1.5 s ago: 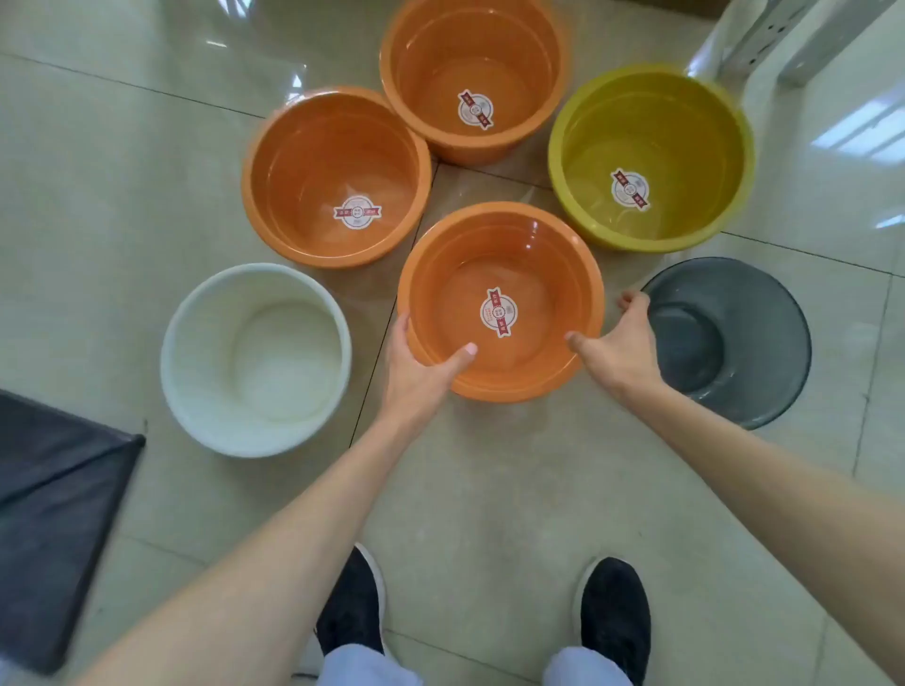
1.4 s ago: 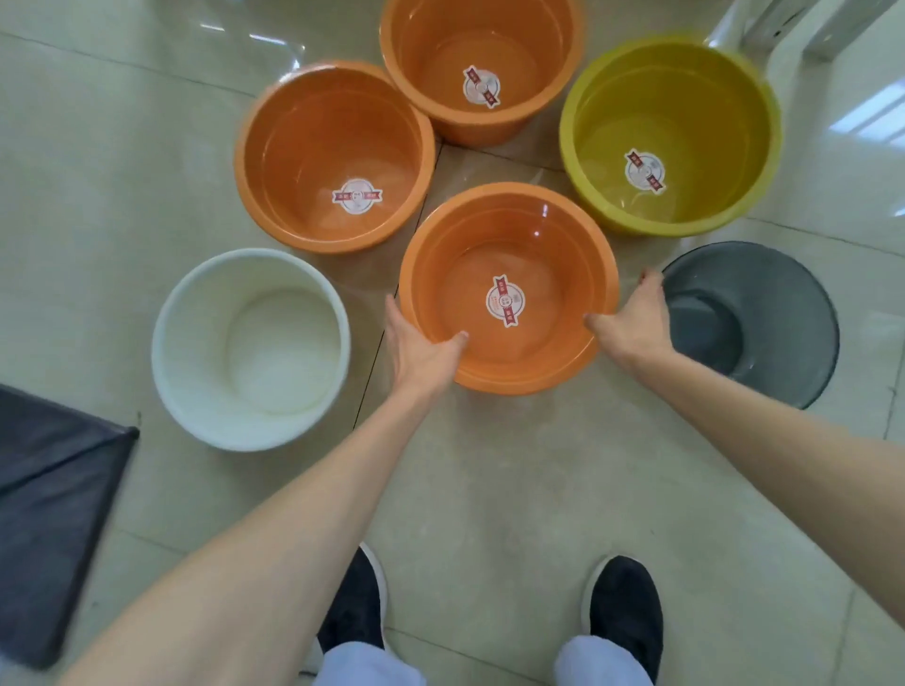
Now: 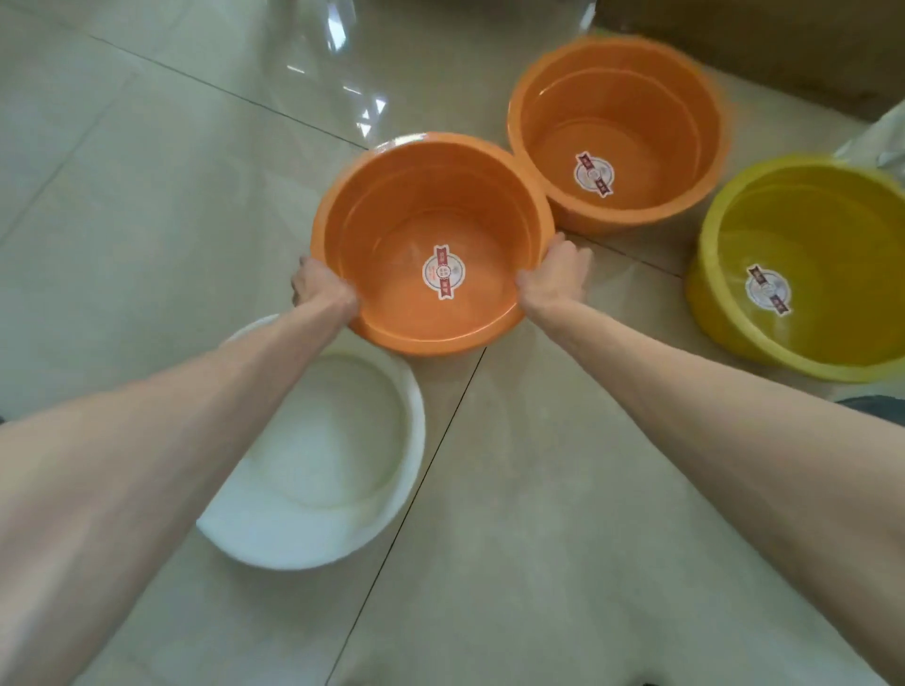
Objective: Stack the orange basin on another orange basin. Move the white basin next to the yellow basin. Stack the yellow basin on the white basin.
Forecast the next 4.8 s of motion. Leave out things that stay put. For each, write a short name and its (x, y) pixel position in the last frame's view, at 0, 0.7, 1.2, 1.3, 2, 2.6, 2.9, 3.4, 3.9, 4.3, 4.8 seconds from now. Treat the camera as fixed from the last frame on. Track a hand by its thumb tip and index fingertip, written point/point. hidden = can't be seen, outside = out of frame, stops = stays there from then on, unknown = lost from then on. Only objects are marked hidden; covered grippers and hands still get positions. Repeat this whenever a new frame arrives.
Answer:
orange plastic basin: (433, 243) (571, 25) (614, 144) (610, 146) (603, 428) (615, 437) (615, 437) hidden hidden hidden hidden
white plastic basin: (314, 446) (314, 446) (314, 446) (314, 446) (314, 446) (304, 441) (306, 428) (561, 392) (635, 430) (624, 438) (624, 441)
yellow plastic basin: (806, 269) (806, 269) (806, 269) (806, 269) (806, 269) (806, 269) (806, 269) (806, 269) (806, 269) (806, 269) (833, 285)
left hand: (334, 280)/(313, 269) (421, 92)/(434, 65) unknown
right hand: (529, 271)/(546, 249) (728, 83)/(721, 67) (701, 179)/(736, 162) (700, 181)/(734, 161) (703, 529)/(748, 497) (440, 475)/(433, 427) (412, 447)/(415, 381) (797, 506)/(829, 436) (787, 522)/(815, 478) (841, 393)/(860, 359) (748, 383)/(739, 363)

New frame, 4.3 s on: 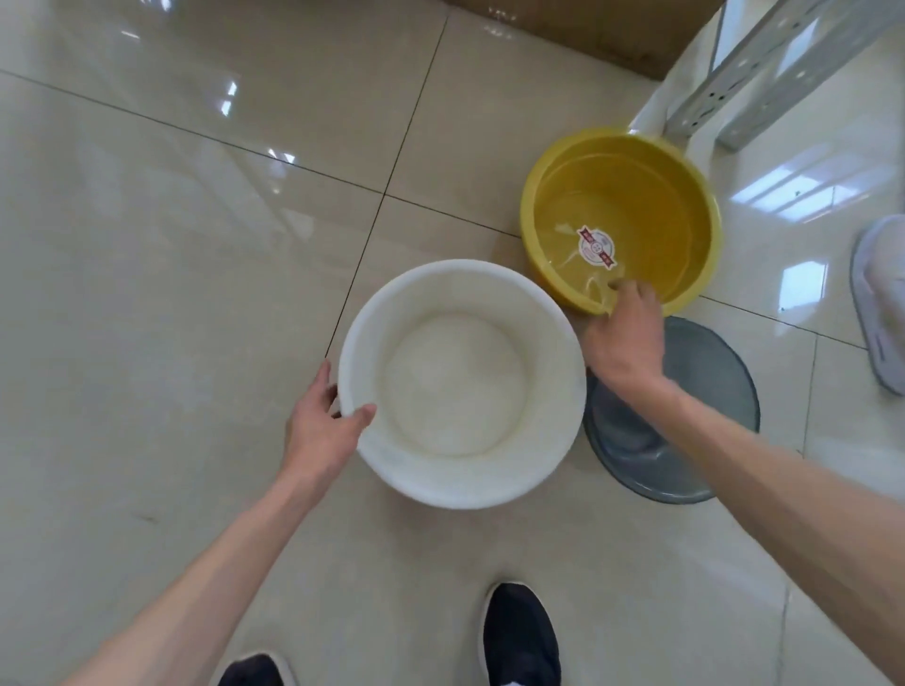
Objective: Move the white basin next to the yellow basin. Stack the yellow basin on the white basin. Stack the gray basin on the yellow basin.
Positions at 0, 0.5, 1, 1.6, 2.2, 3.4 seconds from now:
white plastic basin: (461, 383) (465, 386) (444, 410) hidden hidden hidden
yellow plastic basin: (619, 222) (606, 229) (609, 187) (443, 408) (430, 400) (442, 404)
gray translucent basin: (673, 413) (673, 413) (673, 413) (673, 413) (671, 415) (444, 405)
left hand: (369, 410)/(341, 360) (360, 407)/(359, 352) (333, 420)/(337, 380) (354, 399)/(294, 349) (359, 448)/(310, 375) (352, 439)/(299, 407)
right hand: (597, 318)/(612, 288) (543, 320)/(544, 304) (589, 295)/(577, 278) (461, 556)/(430, 509) (641, 487)/(664, 484) (544, 418)/(560, 380)

